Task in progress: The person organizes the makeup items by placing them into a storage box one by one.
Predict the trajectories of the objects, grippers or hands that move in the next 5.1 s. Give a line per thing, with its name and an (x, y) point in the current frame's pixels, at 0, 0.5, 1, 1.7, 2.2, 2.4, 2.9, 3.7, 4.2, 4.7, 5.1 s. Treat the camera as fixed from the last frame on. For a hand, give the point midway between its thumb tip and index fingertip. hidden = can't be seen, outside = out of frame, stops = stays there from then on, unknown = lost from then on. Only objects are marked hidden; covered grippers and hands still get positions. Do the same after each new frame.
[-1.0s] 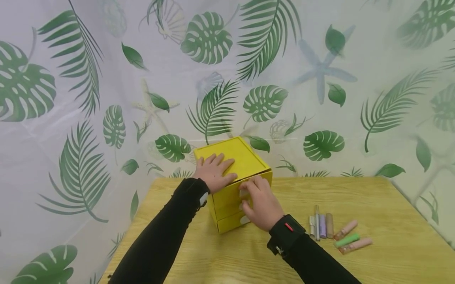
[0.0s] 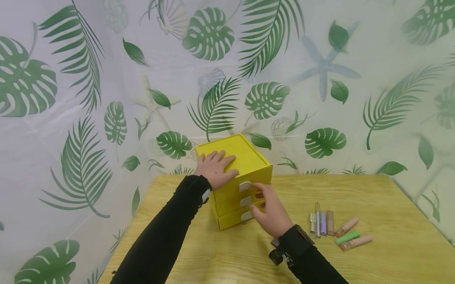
yellow middle drawer: (241, 203) (241, 203) (243, 205) (251, 214) stops
small clear square compact with pink makeup: hidden hidden hidden hidden hidden (287, 237) (286, 238) (294, 241) (296, 232) (271, 222) (249, 220)
right hand: (256, 191) (254, 198) (256, 201) (269, 219) (276, 227) (285, 227) (284, 229) (292, 236) (294, 222) (271, 214) (251, 213)

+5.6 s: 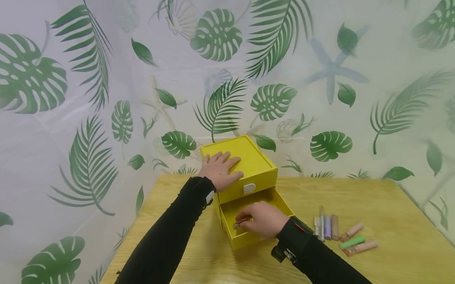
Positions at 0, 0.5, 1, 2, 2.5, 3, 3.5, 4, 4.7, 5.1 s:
brown eyeshadow palette: (294, 251) (294, 251) (294, 251) (294, 251) (294, 251) (296, 251) (292, 250) (298, 237) (308, 212) (285, 214)
right hand: (244, 217) (239, 219) (241, 218) (288, 198) (296, 220) (291, 237) (293, 239) (296, 225) (302, 200) (282, 206)

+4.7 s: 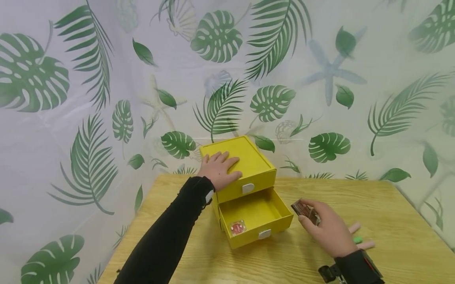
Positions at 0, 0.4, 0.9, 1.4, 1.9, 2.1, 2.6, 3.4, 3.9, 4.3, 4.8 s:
brown eyeshadow palette: (306, 211) (283, 213) (262, 217) (250, 215) (247, 213) (245, 209) (242, 208) (242, 209) (248, 209) stops
right hand: (300, 200) (280, 206) (263, 212) (254, 212) (253, 210) (251, 208) (249, 209) (248, 204) (277, 188) (291, 197) (277, 218)

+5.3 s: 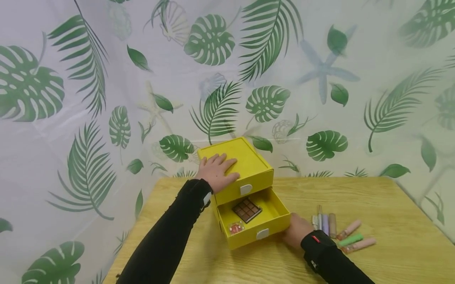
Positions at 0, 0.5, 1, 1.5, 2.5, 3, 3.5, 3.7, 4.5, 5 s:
round white concealer compact: hidden (281, 235) (284, 240) (299, 219) (266, 207) (261, 212) stops
right hand: (281, 222) (286, 225) (284, 231) (298, 210) (269, 201) (266, 208) (264, 206) (263, 206) (268, 212) (266, 225)

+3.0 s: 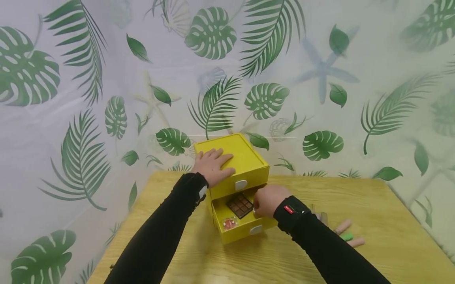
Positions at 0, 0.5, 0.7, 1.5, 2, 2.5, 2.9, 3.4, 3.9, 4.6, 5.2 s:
yellow middle drawer: (247, 215) (247, 215) (247, 215) (247, 215) (247, 215) (244, 209) (240, 206) (237, 202) stops
right hand: (261, 205) (258, 203) (258, 203) (263, 209) (260, 222) (257, 209) (250, 200) (249, 196) (253, 199) (248, 211) (254, 216)

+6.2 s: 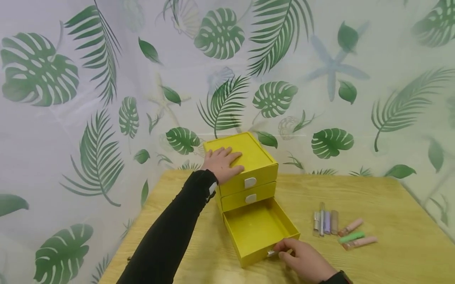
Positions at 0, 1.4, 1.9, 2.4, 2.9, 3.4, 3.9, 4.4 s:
short clear cosmetic tube: (316, 221) (307, 223) (304, 222) (281, 206) (266, 222) (271, 238) (273, 242) (273, 242)
slim silver cosmetic pen: (322, 219) (322, 219) (322, 219) (322, 219) (322, 219) (322, 219) (322, 219) (308, 219)
right hand: (278, 241) (306, 216) (301, 213) (279, 199) (266, 217) (270, 227) (278, 208) (306, 202)

